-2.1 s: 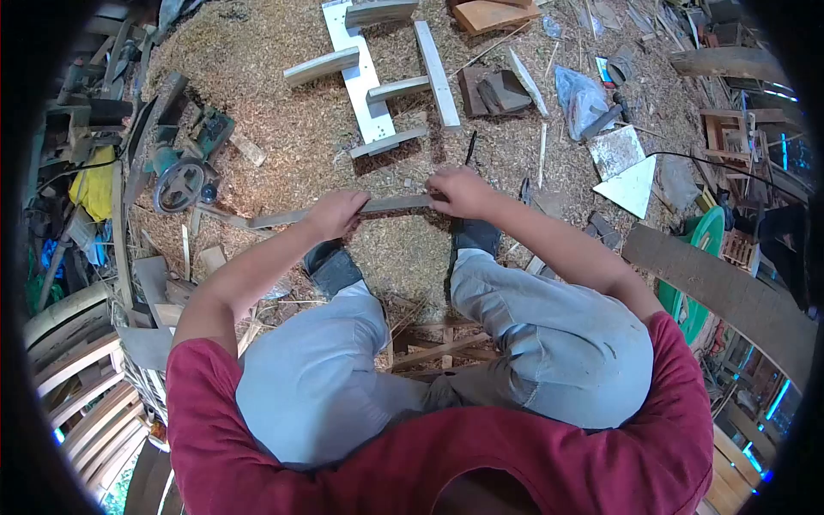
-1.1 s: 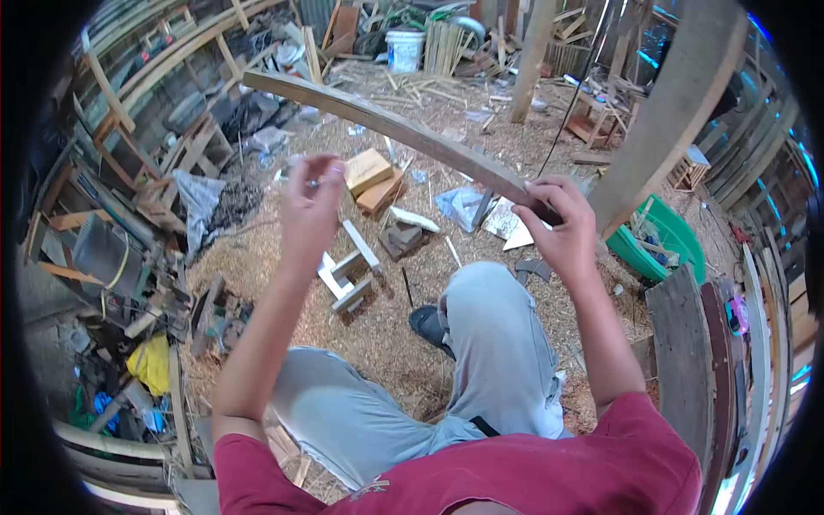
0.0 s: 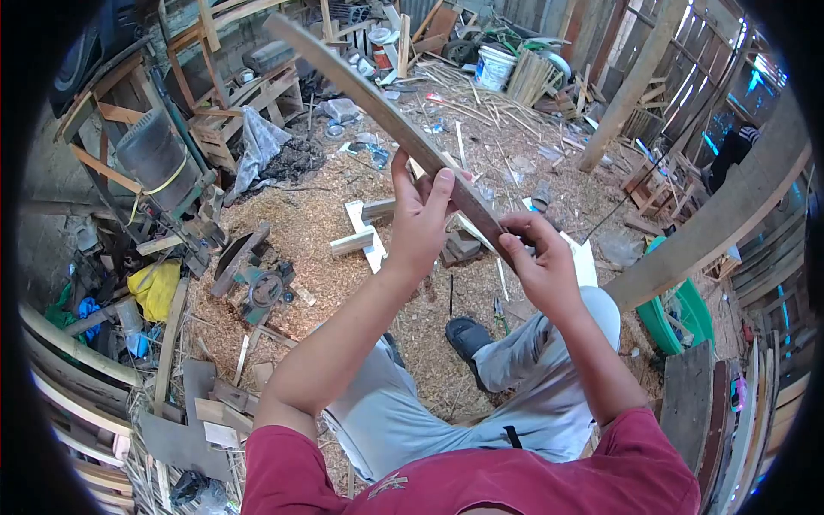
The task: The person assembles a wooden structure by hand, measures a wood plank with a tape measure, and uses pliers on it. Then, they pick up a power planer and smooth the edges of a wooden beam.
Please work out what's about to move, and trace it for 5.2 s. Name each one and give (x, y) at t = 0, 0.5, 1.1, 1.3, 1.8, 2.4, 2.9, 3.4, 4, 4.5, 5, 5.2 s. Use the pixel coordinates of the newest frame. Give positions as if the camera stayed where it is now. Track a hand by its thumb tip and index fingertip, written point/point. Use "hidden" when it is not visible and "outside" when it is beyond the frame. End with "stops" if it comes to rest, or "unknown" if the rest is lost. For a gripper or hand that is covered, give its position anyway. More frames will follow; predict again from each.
long weathered wood plank: (409, 139) (512, 217) (681, 338) (676, 321) (492, 204) (372, 259) (384, 234) stops
pink and teal tape measure: (738, 390) (738, 390) (738, 390) (736, 383) (567, 233) (452, 253) (440, 270) (454, 280) (468, 291) (485, 288) (496, 298) (497, 297)
left hand: (441, 172)/(419, 147) (463, 180)/(470, 184) (629, 297)/(632, 288) (623, 278)/(625, 267) (444, 227)/(448, 195) (352, 299)/(342, 281) (425, 264)/(427, 275) (407, 256)/(407, 266) (377, 245)/(385, 255) (420, 255)/(435, 259) (406, 278)/(409, 282) (405, 279)/(409, 283)
right hand: (505, 238)/(504, 225) (625, 268)/(626, 252) (733, 394)/(749, 388) (727, 384)/(743, 376) (558, 247)/(567, 221) (451, 264)/(451, 252) (441, 280)/(445, 266) (456, 299)/(448, 294) (456, 301)/(466, 306) (472, 278)/(481, 285) (481, 294)/(490, 298) (481, 295)/(491, 297)

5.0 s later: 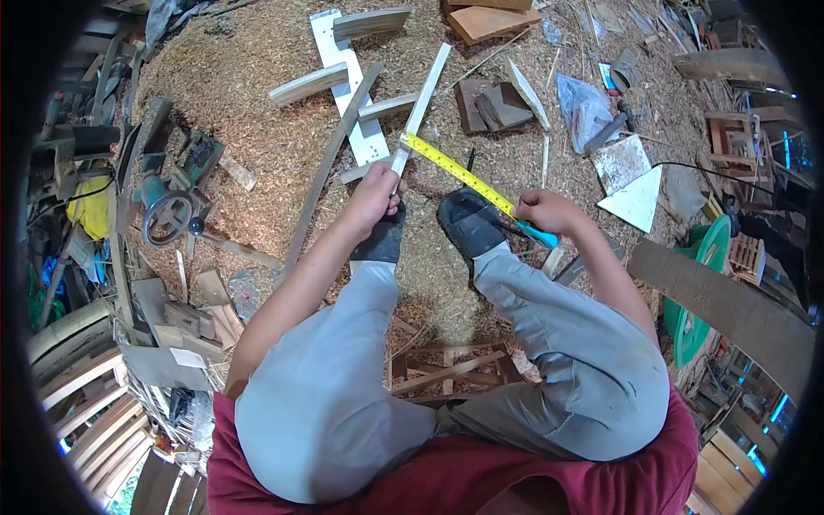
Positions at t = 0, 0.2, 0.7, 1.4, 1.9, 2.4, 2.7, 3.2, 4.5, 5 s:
long weathered wood plank: (319, 178) (319, 178) (319, 178) (319, 178) (319, 178) (313, 161) (313, 174) (335, 112) (439, 114) (449, 115)
pink and teal tape measure: (537, 229) (538, 224) (538, 216) (532, 209) (527, 204) (525, 206) (520, 208) (521, 206) (515, 196) (515, 191)
short pale wood slat: (420, 109) (418, 111) (421, 109) (419, 110) (418, 110) (436, 123) stops
left hand: (396, 170)/(401, 174) (395, 168)/(400, 171) (399, 166)/(401, 146) (396, 168)/(399, 148) (396, 167)/(400, 151) (343, 183)/(334, 168) (309, 202)/(300, 188) (332, 191)/(322, 176) (364, 166)/(363, 136) (367, 168)/(367, 138)
right hand: (515, 213)/(527, 219) (515, 211)/(528, 217) (518, 202)/(530, 203) (520, 199)/(528, 198) (521, 200)/(528, 201) (514, 197)/(527, 200) (510, 199)/(524, 201) (509, 198)/(521, 200) (507, 192)/(517, 188) (509, 188)/(517, 186)

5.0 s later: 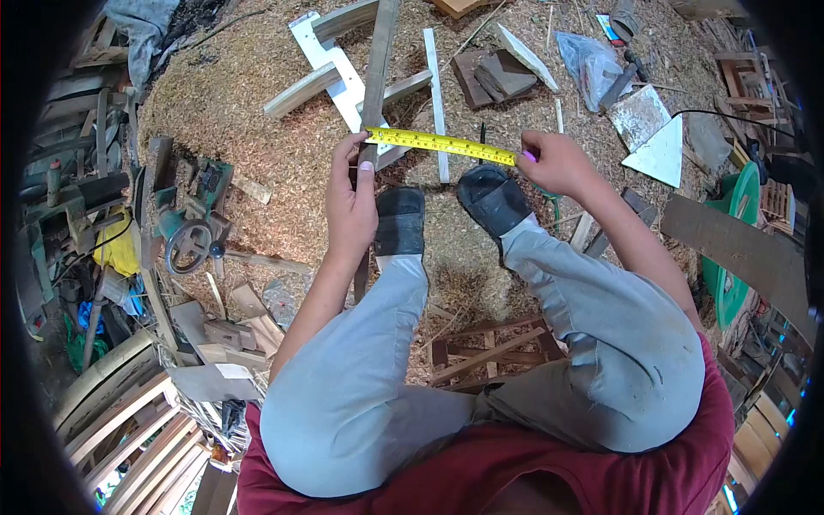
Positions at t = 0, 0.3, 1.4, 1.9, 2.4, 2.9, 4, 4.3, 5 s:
long weathered wood plank: (371, 116) (371, 116) (374, 116) (390, 98) (354, 107) (303, 109) (313, 122) (346, 146) (343, 128)
pink and teal tape measure: (529, 162) (529, 163) (526, 163) (516, 158) (519, 159) (519, 164) (469, 128) stops
yellow and green pliers: hidden hidden (559, 211) (559, 211) (559, 211) (559, 211) (549, 190) (542, 196) (495, 208)
left hand: (368, 165)/(363, 135) (366, 164)/(360, 135) (369, 164)/(366, 136) (378, 166)/(362, 126) (347, 153)/(343, 131) (305, 146)/(301, 125) (323, 130)/(281, 103) (330, 125)/(301, 109) (324, 83)/(309, 70)
right hand: (522, 159)/(532, 156) (522, 160)/(532, 157) (522, 163)/(531, 158) (511, 155)/(521, 154) (512, 155)/(523, 154) (513, 156)/(524, 156) (542, 210)/(556, 200) (540, 209)/(548, 205) (486, 253)/(483, 234)

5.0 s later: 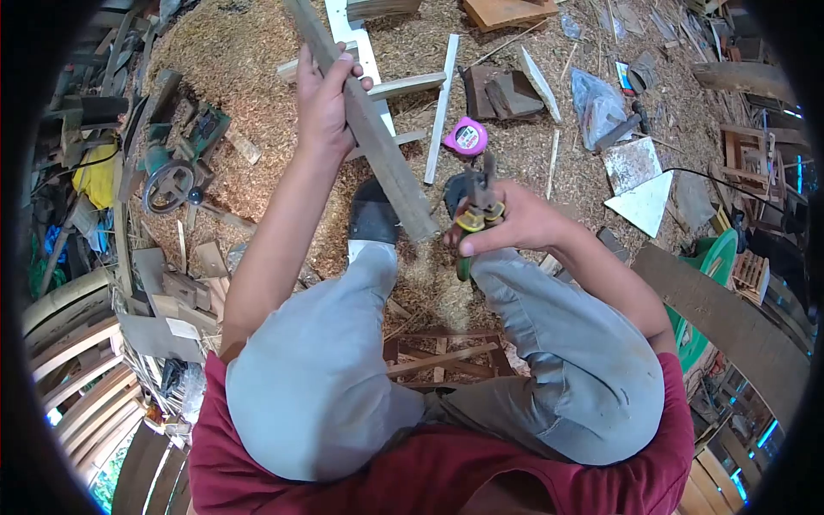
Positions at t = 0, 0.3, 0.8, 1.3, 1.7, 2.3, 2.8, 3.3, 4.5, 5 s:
long weathered wood plank: (354, 103) (350, 111) (328, 124) (318, 131) (331, 131) (345, 128) (347, 136) (348, 131) (360, 103) (440, 124)
yellow and green pliers: (479, 212) (449, 229) (425, 253) (424, 203) (428, 195) (445, 201) (436, 229) (426, 250) (517, 151) (549, 173)
left hand: (349, 55)/(337, 40) (347, 69)/(334, 43) (321, 81)/(313, 60) (306, 91)/(286, 73) (317, 88)/(302, 72) (321, 83)/(310, 72) (349, 94)/(336, 102) (362, 110)/(348, 106) (375, 121)/(360, 83) (416, 171)/(413, 130)
right hand: (464, 252)/(463, 235) (442, 266)/(444, 264) (422, 274)/(439, 279) (423, 226)/(436, 207) (432, 215)/(447, 196) (452, 216)/(461, 191) (453, 235)/(452, 211) (441, 266)/(435, 243) (500, 173)/(504, 173) (548, 183)/(526, 174)

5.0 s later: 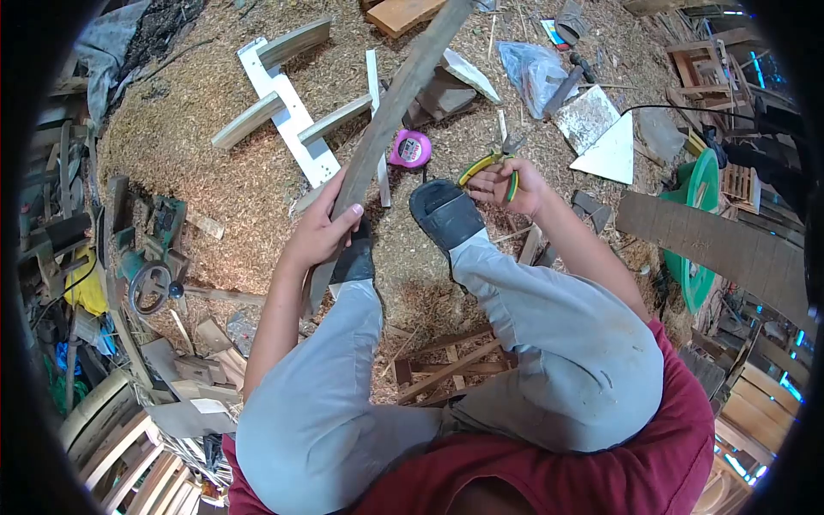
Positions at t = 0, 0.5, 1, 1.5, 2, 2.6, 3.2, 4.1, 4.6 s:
long weathered wood plank: (371, 152) (396, 170) (355, 221) (344, 224) (394, 180) (396, 197) (366, 216) (342, 199) (278, 184)
yellow and green pliers: (500, 160) (507, 132) (501, 150) (506, 159) (511, 129) (494, 113) (474, 159) (508, 181) (507, 182)
left hand: (361, 208)/(349, 166) (361, 232)/(366, 196) (347, 217)/(343, 199) (407, 198)/(405, 168) (407, 165)/(403, 173) (420, 187)/(409, 174) (386, 218)/(375, 192) (360, 205)/(350, 181) (293, 190)/(280, 173)
right hand: (502, 171)/(478, 168) (502, 157)/(487, 125) (487, 167)/(481, 154) (490, 176)/(487, 166) (513, 153)/(525, 117) (507, 135)/(514, 114) (477, 179)/(489, 168) (500, 190)/(511, 156) (548, 179)/(546, 158)

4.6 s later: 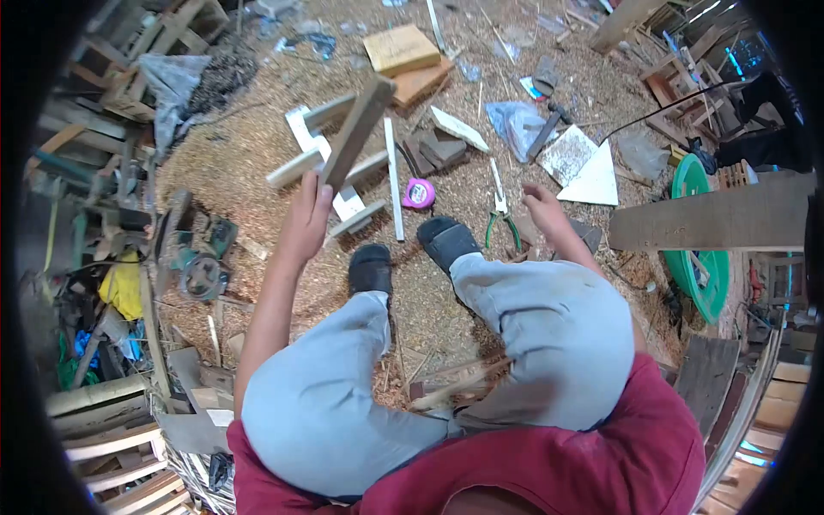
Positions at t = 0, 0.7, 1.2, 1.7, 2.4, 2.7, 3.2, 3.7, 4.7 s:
long weathered wood plank: (322, 187) hidden (314, 176) (281, 100) hidden hidden hidden hidden hidden
right hand: (524, 199)/(523, 185) (496, 502)/(573, 433) (388, 312)/(396, 273) (349, 216)/(355, 232) unknown

